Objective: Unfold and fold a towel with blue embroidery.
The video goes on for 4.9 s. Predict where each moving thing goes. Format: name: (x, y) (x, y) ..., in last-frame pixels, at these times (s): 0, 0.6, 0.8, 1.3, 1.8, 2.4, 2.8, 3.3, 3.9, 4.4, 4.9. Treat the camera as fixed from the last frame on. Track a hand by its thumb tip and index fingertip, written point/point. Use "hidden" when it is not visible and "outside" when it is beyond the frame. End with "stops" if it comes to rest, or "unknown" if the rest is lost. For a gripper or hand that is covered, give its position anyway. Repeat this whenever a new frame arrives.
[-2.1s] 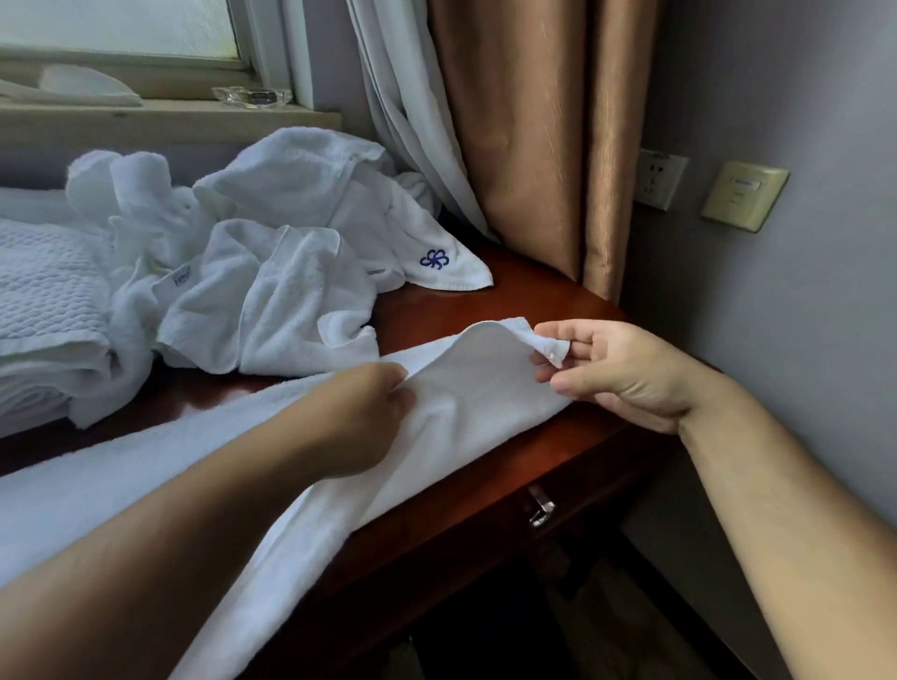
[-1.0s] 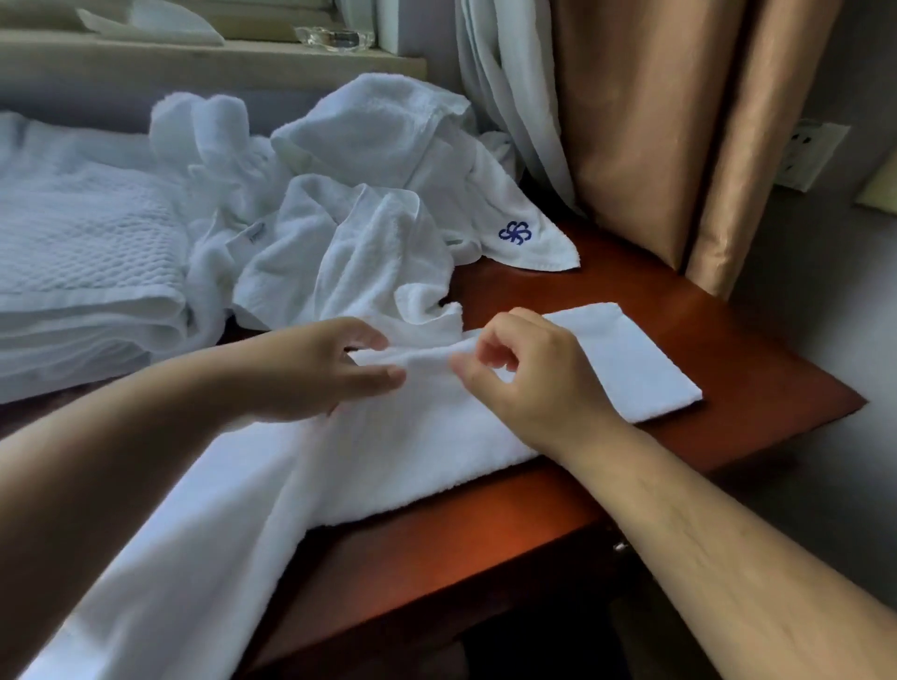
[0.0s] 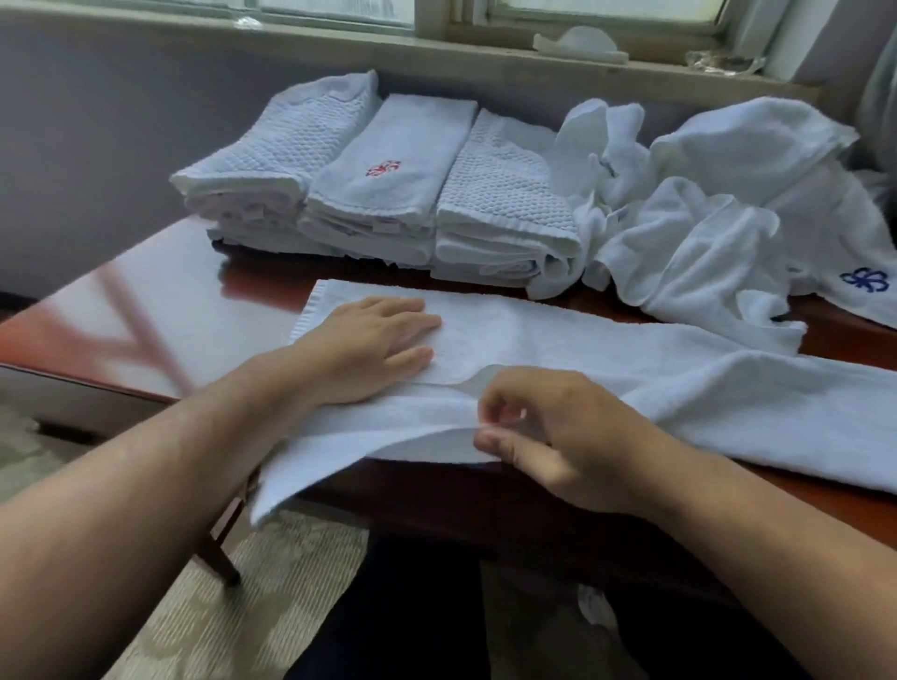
white towel with blue embroidery: (617, 372) (561, 369) (560, 372) (553, 373) (554, 374) (569, 380) (607, 382) (657, 381) (661, 347) (639, 385) (644, 371)
left hand: (429, 350)/(441, 320) (360, 365)/(380, 289) (353, 323)/(364, 311) (364, 350)/(374, 335) (355, 307)/(343, 332) (325, 279)/(309, 283) (457, 327)/(490, 298) (551, 305)/(532, 303) (524, 317)/(514, 304) (543, 324)/(518, 309) (545, 301)/(532, 284)
right hand: (474, 437)/(489, 432) (474, 300)/(492, 309) (466, 296)/(480, 301) (461, 310)/(477, 312) (461, 307)/(475, 308) (486, 308)/(499, 311) (561, 310)/(599, 337) (666, 322)/(674, 338) (559, 395)/(570, 386) (639, 340)/(656, 334) (660, 326)/(680, 334)

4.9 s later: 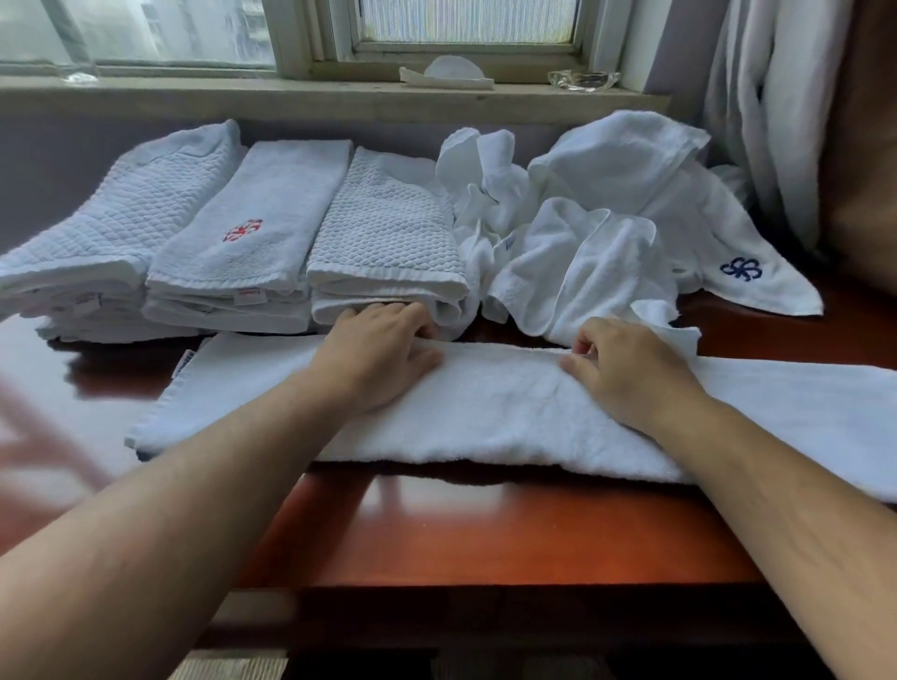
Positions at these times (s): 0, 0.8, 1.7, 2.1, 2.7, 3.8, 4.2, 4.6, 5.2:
white towel with blue embroidery: (554, 407) (524, 407) (442, 405) (424, 450) (607, 405) (680, 431) (649, 442) (594, 473) (554, 460)
left hand: (441, 349)/(425, 333) (270, 378)/(255, 346) (80, 371)/(124, 343) (307, 273)/(349, 264) (532, 352)/(549, 318) (634, 398)/(635, 359) (618, 431)/(611, 369) (496, 413)/(501, 347) (446, 344)/(430, 326)
right hand: (561, 355)/(582, 360) (352, 419)/(364, 369) (271, 371)/(279, 397) (431, 252)/(332, 300) (654, 309)/(615, 328) (725, 348)/(717, 333) (659, 403)/(661, 358) (558, 390)/(572, 376) (509, 383)/(510, 370)

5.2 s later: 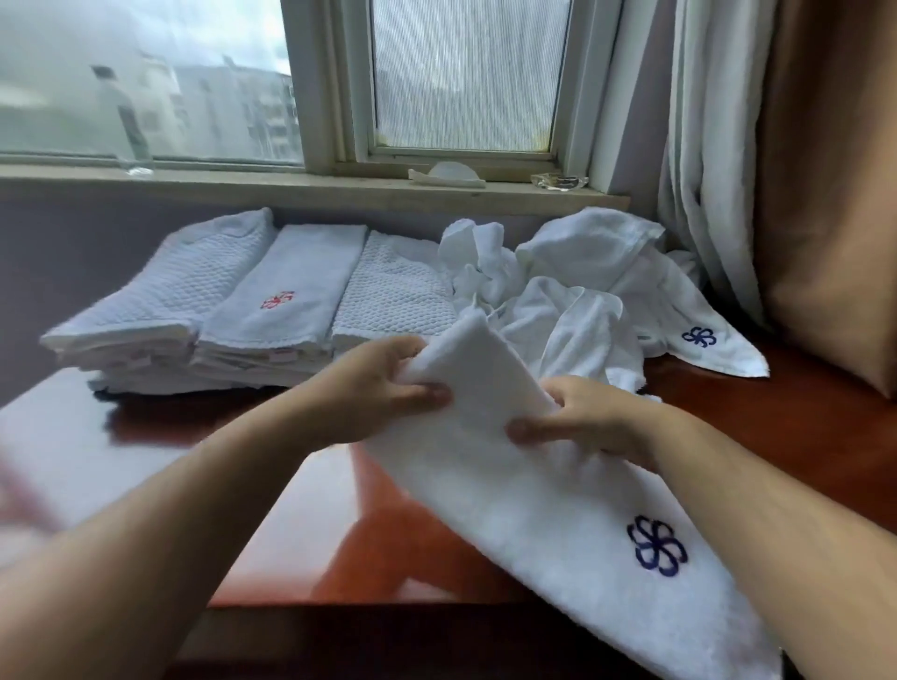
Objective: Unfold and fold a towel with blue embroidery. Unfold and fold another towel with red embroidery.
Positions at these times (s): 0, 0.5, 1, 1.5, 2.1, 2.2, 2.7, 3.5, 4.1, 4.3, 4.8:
white towel with blue embroidery: (540, 491) (423, 437) (407, 318) (391, 285) (408, 290) (409, 288) (411, 287) (403, 275) stops
white towel with red embroidery: (572, 329) (572, 329) (572, 329) (572, 329) (572, 329) (572, 329) (572, 329) (588, 319) (596, 342) (600, 355) (591, 348)
left hand: (452, 394)/(438, 381) (372, 271)/(341, 243) (376, 353)/(399, 348) (361, 273)/(365, 292) (375, 279)/(352, 288) (376, 282)/(342, 269) (403, 288)/(392, 265) (539, 322)/(507, 287) (555, 320)/(539, 305) (569, 339)/(562, 327) (534, 319)/(539, 314)
right hand: (502, 427)/(503, 418) (437, 347)/(421, 351) (441, 214)/(432, 216) (415, 227)/(419, 243) (426, 237)/(449, 251) (427, 230)/(447, 231) (400, 244)/(408, 240) (566, 343)/(551, 354) (622, 314)/(602, 327) (611, 326)/(642, 315) (663, 291)/(642, 302)

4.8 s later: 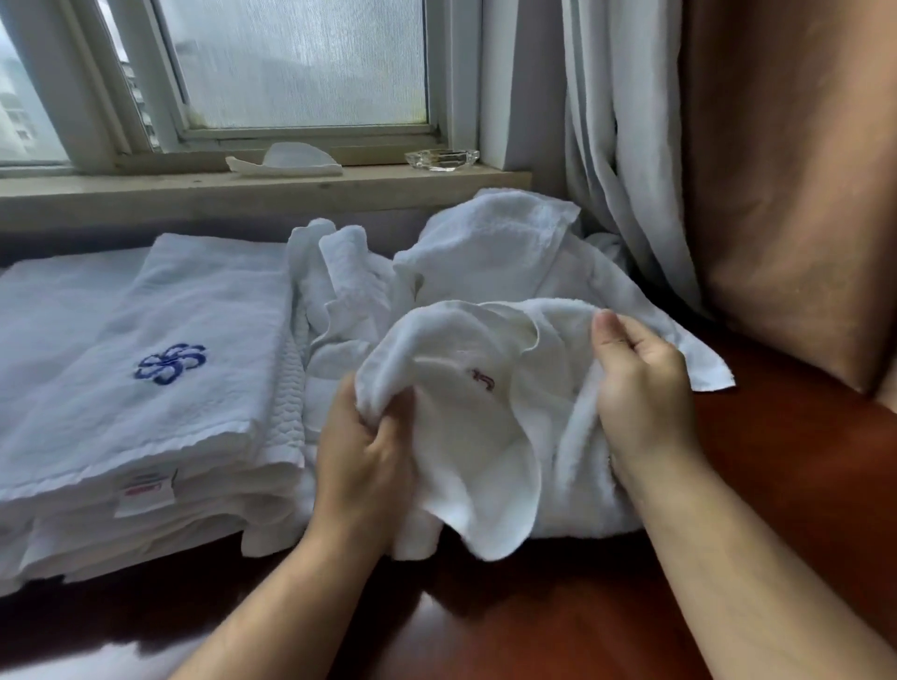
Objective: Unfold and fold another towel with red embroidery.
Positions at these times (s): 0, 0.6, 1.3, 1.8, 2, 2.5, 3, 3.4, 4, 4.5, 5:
white towel with red embroidery: (505, 418) (500, 425) (483, 406) (508, 470) (519, 470) (530, 514) (541, 518) (543, 541) (554, 436) (565, 441) (564, 429)
left hand: (409, 382)/(417, 374) (373, 414)/(378, 383) (370, 343)/(428, 346) (411, 535)/(335, 432) (513, 539)/(534, 471) (556, 496)/(528, 540) (588, 654)/(431, 500) (493, 534)/(520, 488) (472, 428)/(430, 355) (594, 632)/(575, 491) (450, 527)/(430, 517)
right hand: (597, 310)/(570, 331) (637, 333)/(621, 335) (597, 323)/(578, 349) (730, 461)/(772, 448) (669, 413)/(699, 359) (637, 383)/(630, 395) outside (675, 509)/(659, 457) (699, 417)/(723, 409) (718, 475)/(733, 485) (542, 526)/(527, 491)

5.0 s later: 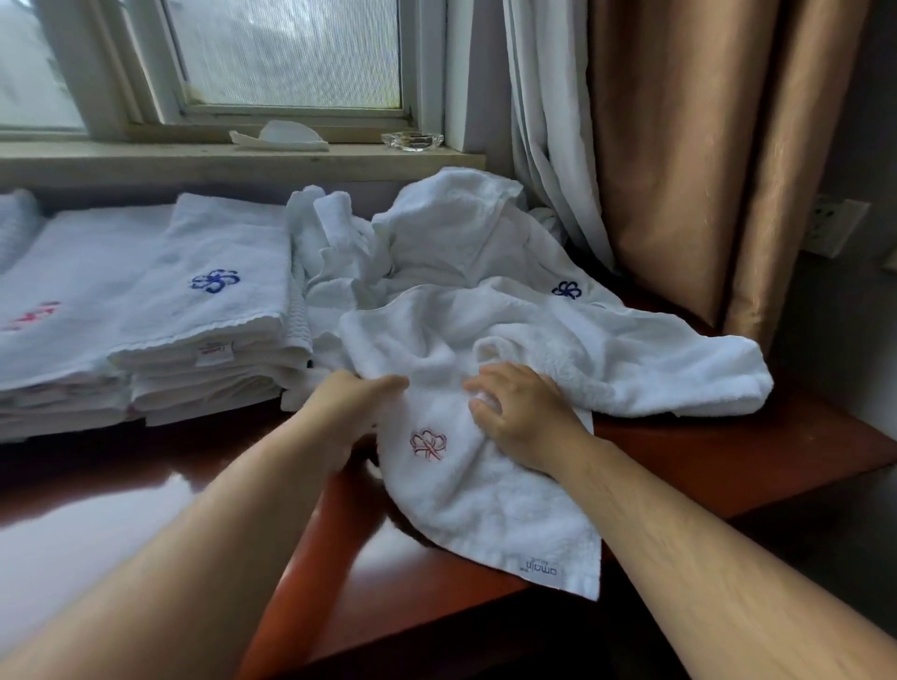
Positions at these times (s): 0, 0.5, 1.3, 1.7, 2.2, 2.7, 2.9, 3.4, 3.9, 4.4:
white towel with red embroidery: (505, 358) (526, 362) (490, 391) (460, 409) (478, 423) (468, 410) (435, 404) (420, 408) (422, 393) (494, 380)
left hand: (410, 383)/(399, 390) (370, 337)/(362, 259) (437, 497)/(427, 403) (388, 478)/(379, 411) (447, 416)/(419, 389) (435, 398)/(435, 367) (560, 417)/(552, 411) (551, 421)/(520, 387) (503, 381)/(492, 411) (527, 438)/(523, 443)
right hand: (473, 395)/(466, 379) (465, 406)/(454, 388) (515, 389)/(519, 375) (496, 395)/(502, 407) (541, 396)/(548, 382) (546, 351)/(543, 357) (608, 365)/(623, 392) (601, 405)/(605, 363) (589, 368)/(591, 384) (605, 380)/(632, 409)

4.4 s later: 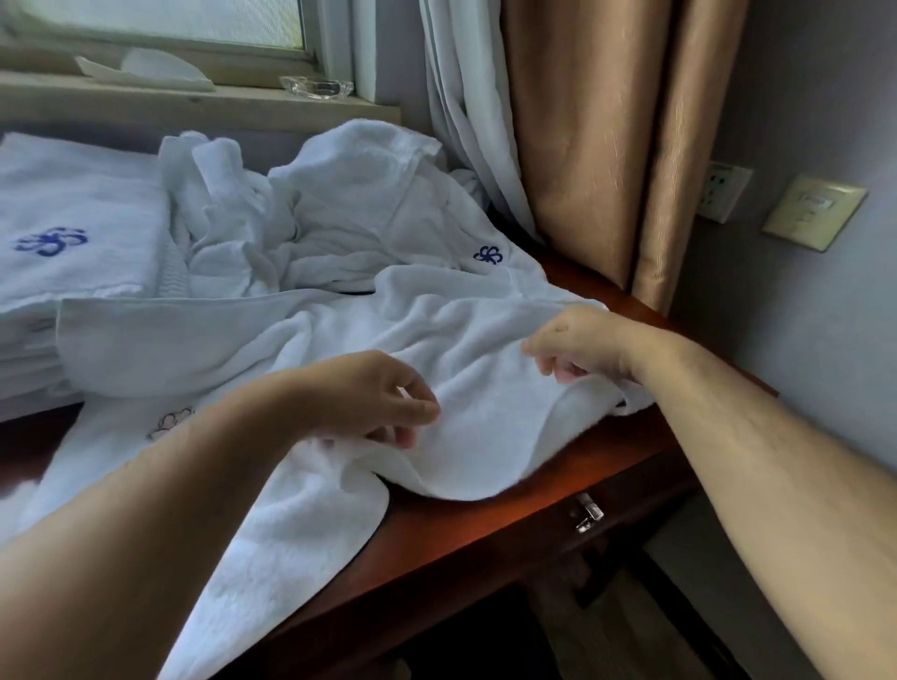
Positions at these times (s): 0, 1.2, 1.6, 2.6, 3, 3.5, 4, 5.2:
white towel with red embroidery: (406, 348) (459, 386) (455, 390) (460, 406) (477, 440) (490, 444) (457, 442) (357, 507)
left hand: (439, 406)/(436, 412) (439, 309)/(448, 297) (422, 305)/(392, 274) (437, 309)/(438, 271) (468, 380)/(460, 368) (480, 399)/(464, 398) (450, 399)/(445, 355) (19, 473)/(50, 432)
right hand: (519, 343)/(545, 370) (521, 271)/(526, 281) (550, 259)/(553, 275) (620, 273)/(627, 253) (642, 308)/(639, 291) (683, 333)/(680, 304) (513, 332)/(519, 353) (240, 434)/(211, 407)

